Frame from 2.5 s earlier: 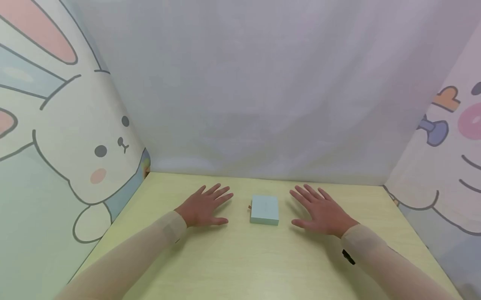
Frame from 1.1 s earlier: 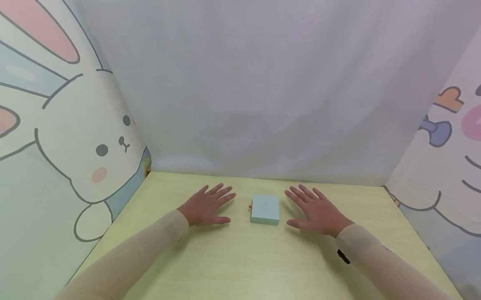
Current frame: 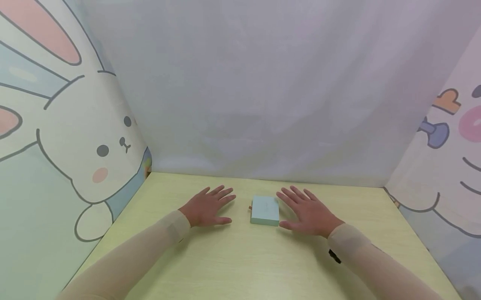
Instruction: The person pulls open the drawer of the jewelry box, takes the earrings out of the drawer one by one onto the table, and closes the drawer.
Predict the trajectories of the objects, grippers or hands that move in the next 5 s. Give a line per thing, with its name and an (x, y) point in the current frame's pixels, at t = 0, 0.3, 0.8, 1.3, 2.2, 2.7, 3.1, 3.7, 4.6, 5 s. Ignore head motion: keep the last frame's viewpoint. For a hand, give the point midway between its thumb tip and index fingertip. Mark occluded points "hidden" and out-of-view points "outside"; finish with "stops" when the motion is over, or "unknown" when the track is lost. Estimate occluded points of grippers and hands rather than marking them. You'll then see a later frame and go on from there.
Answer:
left hand: (232, 211) (232, 211) (232, 212) (235, 211) (241, 211) (245, 212) (248, 212) stops
right hand: (280, 210) (276, 211) (271, 213) stops

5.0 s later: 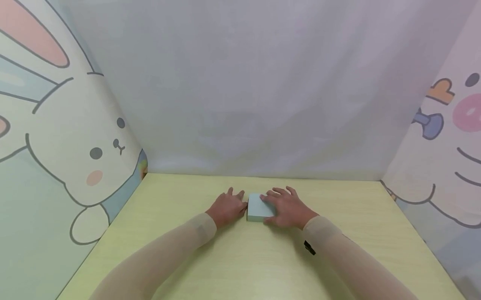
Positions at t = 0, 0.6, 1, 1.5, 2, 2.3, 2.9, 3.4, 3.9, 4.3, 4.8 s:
left hand: (246, 208) (245, 209) (245, 208) (243, 207) (242, 208) (241, 207) (237, 208) (235, 209) (234, 209) (233, 208) (229, 209)

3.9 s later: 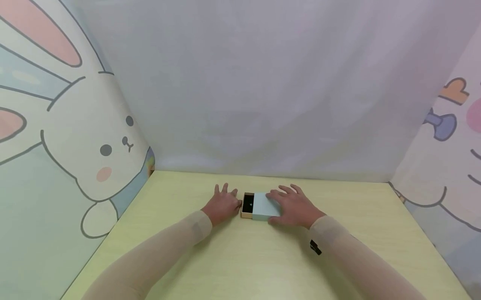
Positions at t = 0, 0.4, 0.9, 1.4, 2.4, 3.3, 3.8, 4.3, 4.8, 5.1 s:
left hand: (239, 208) (238, 207) (234, 207) (231, 207) (229, 207) (227, 207) (224, 207) (225, 206) (221, 205) (221, 200)

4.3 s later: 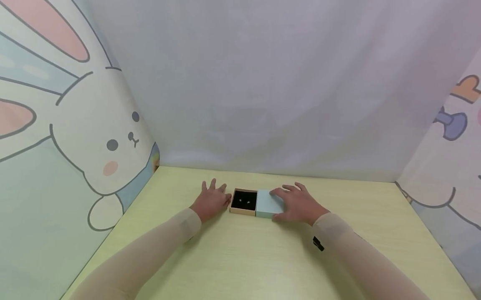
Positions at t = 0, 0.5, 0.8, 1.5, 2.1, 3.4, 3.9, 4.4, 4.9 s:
left hand: (229, 202) (225, 201) (225, 197) (241, 198) (241, 200) (241, 203) stops

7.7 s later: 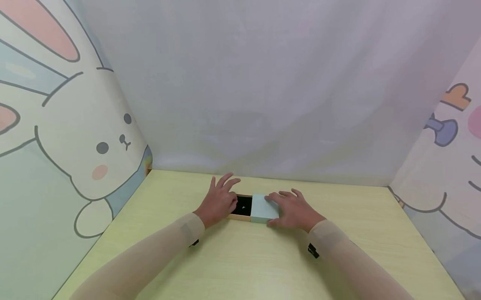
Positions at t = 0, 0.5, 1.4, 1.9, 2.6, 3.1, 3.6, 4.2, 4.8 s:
small stud earring: hidden (239, 205) (243, 213) (244, 217) (247, 230) (251, 238) (250, 244) (251, 250) (250, 251)
left hand: (234, 204) (237, 209) (241, 218) (244, 223) (246, 234) (249, 243) (251, 249) (251, 255) (250, 256)

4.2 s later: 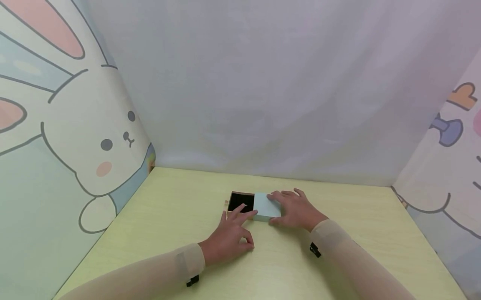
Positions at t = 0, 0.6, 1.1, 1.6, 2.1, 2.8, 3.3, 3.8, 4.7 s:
left hand: (253, 253) (252, 254) (252, 255) (254, 250) (252, 231) (246, 218) (242, 209) stops

